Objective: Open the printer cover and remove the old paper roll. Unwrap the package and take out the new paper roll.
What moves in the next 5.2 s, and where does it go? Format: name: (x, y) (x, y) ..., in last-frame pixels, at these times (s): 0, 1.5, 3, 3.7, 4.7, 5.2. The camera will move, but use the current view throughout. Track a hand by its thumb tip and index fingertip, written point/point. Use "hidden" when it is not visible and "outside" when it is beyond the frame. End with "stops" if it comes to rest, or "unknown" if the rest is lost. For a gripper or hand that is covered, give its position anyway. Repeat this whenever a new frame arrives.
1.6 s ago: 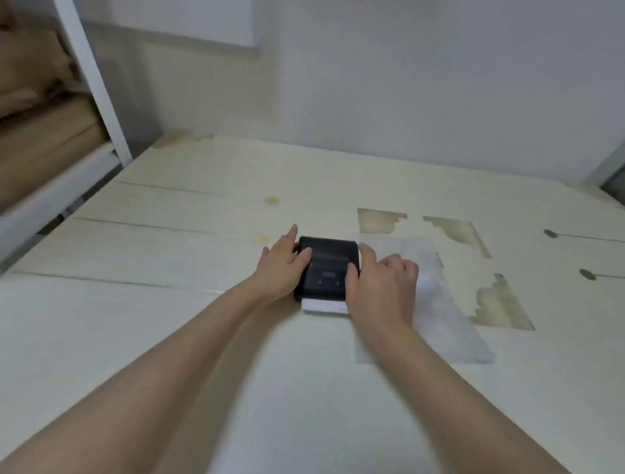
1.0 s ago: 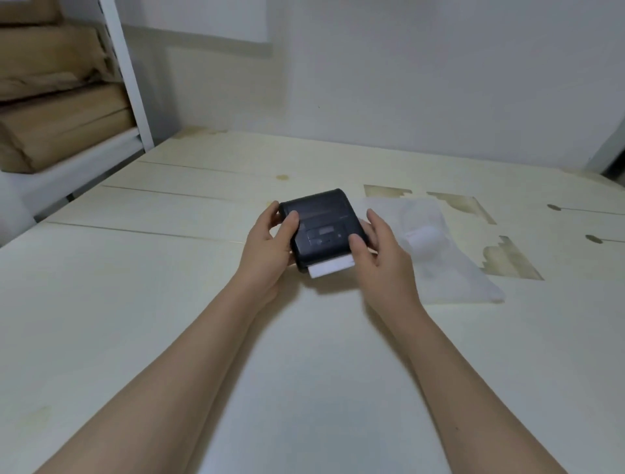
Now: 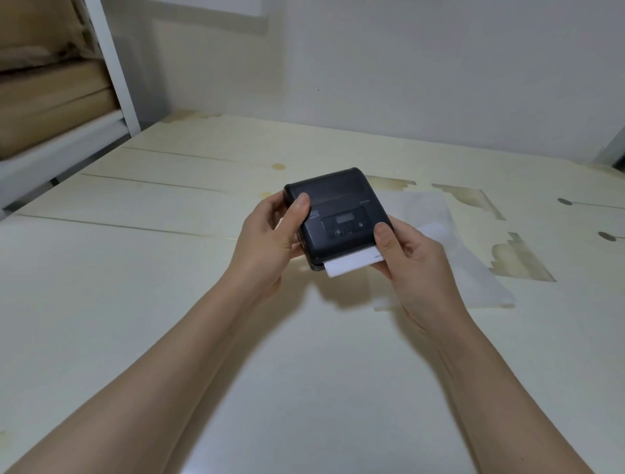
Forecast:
black portable printer: (338, 217) (328, 242) (326, 231) stops
leftover white paper sheet: (353, 262) (328, 267) (328, 267) (376, 225) (607, 300) (607, 300)
translucent plastic bag: (444, 249) (444, 249) (444, 249) (444, 249) (431, 239) (434, 230)
left hand: (304, 197)/(305, 193) (308, 180)/(292, 193) (291, 195)/(288, 198) (291, 198)/(268, 178) (463, 304)/(453, 289) (471, 276)/(464, 267)
right hand: (381, 226)/(366, 209) (383, 207)/(373, 199) (329, 271)/(343, 221) (412, 239)/(395, 216) (513, 297)/(487, 275) (507, 280)/(496, 275)

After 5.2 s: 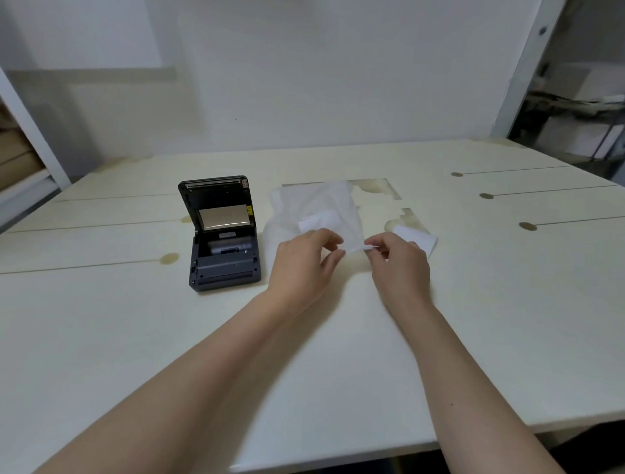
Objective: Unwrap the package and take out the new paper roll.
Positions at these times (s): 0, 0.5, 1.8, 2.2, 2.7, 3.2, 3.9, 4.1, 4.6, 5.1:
translucent plastic bag: (312, 217) (314, 211) (338, 242) (337, 222) (338, 230) (334, 221) (323, 215) (323, 214) (325, 214) (315, 223)
white paper roll: (316, 223) hidden hidden hidden (349, 241) (345, 235) (342, 239) (347, 241) (362, 231) (353, 217)
left hand: (339, 247)/(338, 241) (360, 229)/(361, 234) (333, 239)/(330, 229) (315, 211)/(315, 211) (350, 221)/(350, 207) (356, 267)/(334, 206) (354, 265)/(348, 225) (356, 265)/(342, 218) (356, 253)/(342, 204) (345, 241)/(320, 196)
right hand: (373, 245)/(367, 243) (371, 235)/(362, 236) (362, 239)/(378, 216) (343, 259)/(350, 225) (382, 227)/(362, 225) (335, 240)/(372, 203) (339, 246)/(346, 223) (352, 243)/(346, 223) (375, 227)/(366, 218) (372, 222)/(364, 209)

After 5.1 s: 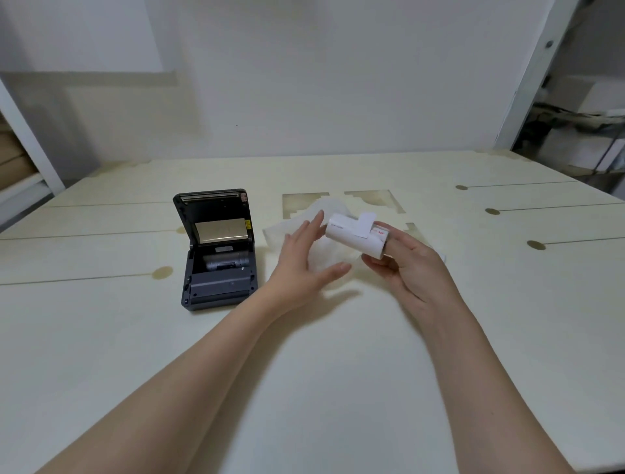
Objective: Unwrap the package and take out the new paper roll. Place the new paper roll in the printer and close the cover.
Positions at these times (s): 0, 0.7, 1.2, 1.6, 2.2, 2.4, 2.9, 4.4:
white paper roll: (356, 236) (318, 249) (315, 245) (314, 248) (317, 255) (314, 253) (236, 246) (214, 258)
small white sealing strip: (365, 223) (323, 234) (334, 233) (400, 257) (397, 264) (396, 266) (394, 272) (394, 272)
left hand: (347, 260)/(322, 211) (317, 256)/(309, 224) (314, 250)/(306, 232) (314, 253)/(305, 233) (317, 261)/(312, 240) (315, 262)/(309, 239) (233, 254)/(228, 220) (213, 256)/(216, 243)
right hand: (377, 241)/(368, 227) (345, 244)/(334, 228) (345, 240)/(339, 240) (412, 245)/(408, 258) (378, 238)/(389, 217) (332, 256)/(330, 227) (255, 232)/(264, 213) (232, 257)/(225, 250)

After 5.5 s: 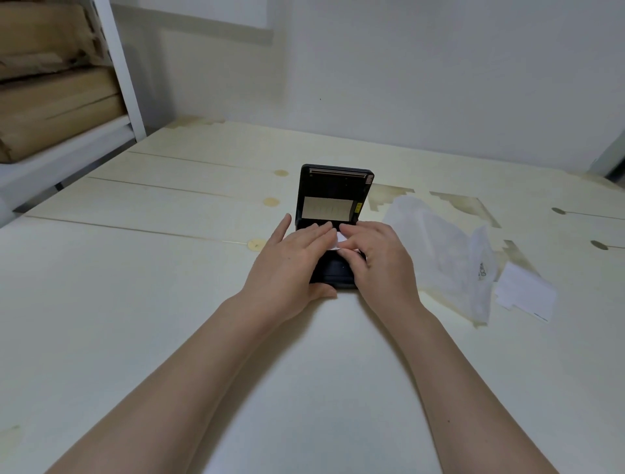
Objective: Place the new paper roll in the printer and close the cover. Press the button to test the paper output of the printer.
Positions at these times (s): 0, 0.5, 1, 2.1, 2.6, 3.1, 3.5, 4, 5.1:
black portable printer: (332, 230) (332, 230) (332, 230) (332, 230) (335, 227) (332, 241) (329, 247) (329, 246) (325, 241)
white paper roll: (337, 240) (335, 248) (335, 253) (335, 262) (334, 260) (333, 270) (334, 293) (334, 293) (271, 270)
left hand: (339, 287)/(336, 228) (339, 287)/(332, 233) (329, 284)/(321, 271) (327, 270)/(325, 244) (331, 270)/(316, 209) (333, 280)/(303, 190) (326, 290)/(328, 230) (318, 251)/(327, 232) (286, 213)/(282, 209)
right hand: (345, 248)/(339, 252) (348, 262)/(339, 262) (349, 279)/(348, 283) (333, 297)/(357, 305) (384, 174)/(397, 148) (365, 244)/(351, 228) (356, 268)/(340, 254) (355, 262)/(342, 251) (365, 241)/(337, 250)

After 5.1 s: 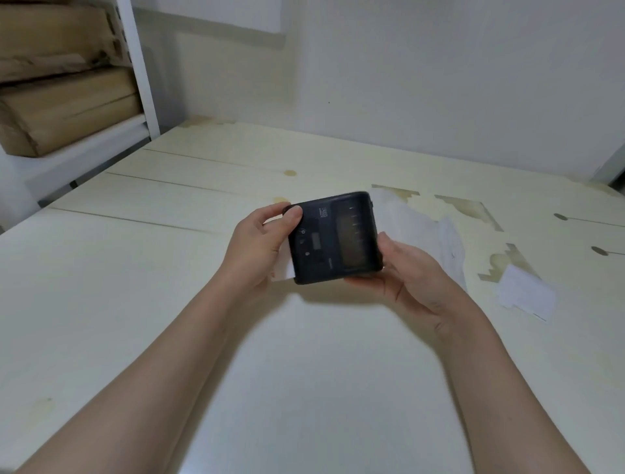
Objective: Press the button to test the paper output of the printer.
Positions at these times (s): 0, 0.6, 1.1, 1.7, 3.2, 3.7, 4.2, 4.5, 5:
black portable printer: (334, 237) (320, 244) (348, 227) (350, 232) (331, 218) (333, 220) (334, 219) (336, 219) (345, 219)
white paper roll: (283, 264) (266, 262) (321, 268) (350, 283) (334, 268) (335, 270) (334, 271) (336, 270) (343, 271)
left hand: (298, 210)/(294, 206) (285, 212)/(291, 210) (313, 224)/(317, 216) (339, 255)/(320, 217) (319, 241)/(300, 206) (324, 245)/(302, 204) (322, 244)/(300, 203) (325, 244)/(304, 201) (325, 230)/(309, 197)
right hand: (373, 239)/(345, 247) (352, 254)/(334, 244) (392, 221)/(371, 222) (388, 224)/(373, 210) (380, 215)/(359, 196) (372, 224)/(360, 203) (365, 230)/(361, 204) (360, 236)/(365, 207) (363, 243)/(372, 208)

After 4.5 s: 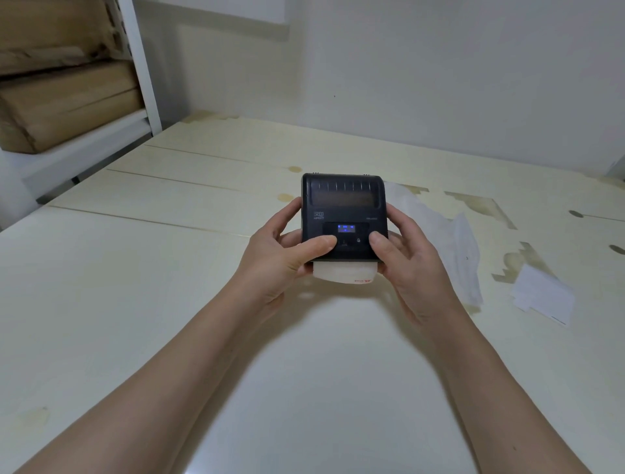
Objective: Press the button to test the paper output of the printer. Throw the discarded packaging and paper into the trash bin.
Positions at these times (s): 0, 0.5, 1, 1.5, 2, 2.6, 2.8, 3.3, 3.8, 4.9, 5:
black portable printer: (345, 217) (354, 218) (356, 217) (357, 217) (343, 208) (322, 207) (320, 210) (326, 230) (322, 234) stops
white paper roll: (346, 272) (353, 272) (354, 272) (355, 271) (346, 262) (340, 274) (341, 280) (345, 294) (324, 302) (314, 297) (314, 297)
left hand: (333, 244)/(310, 199) (333, 230)/(316, 194) (333, 229)/(316, 193) (333, 230)/(316, 193) (317, 215)/(301, 191) (303, 209)/(292, 198) (302, 212)/(285, 197) (311, 231)/(292, 212) (300, 231)/(304, 213) (472, 290)/(455, 254) (472, 292)/(456, 257)
right hand: (370, 236)/(376, 204) (373, 243)/(383, 205) (375, 241)/(387, 202) (375, 243)/(386, 204) (416, 212)/(393, 196) (414, 213)/(385, 207) (413, 215)/(384, 212) (405, 217)/(378, 222) (390, 217)/(370, 228) (543, 292)/(576, 287) (526, 283)/(566, 285)

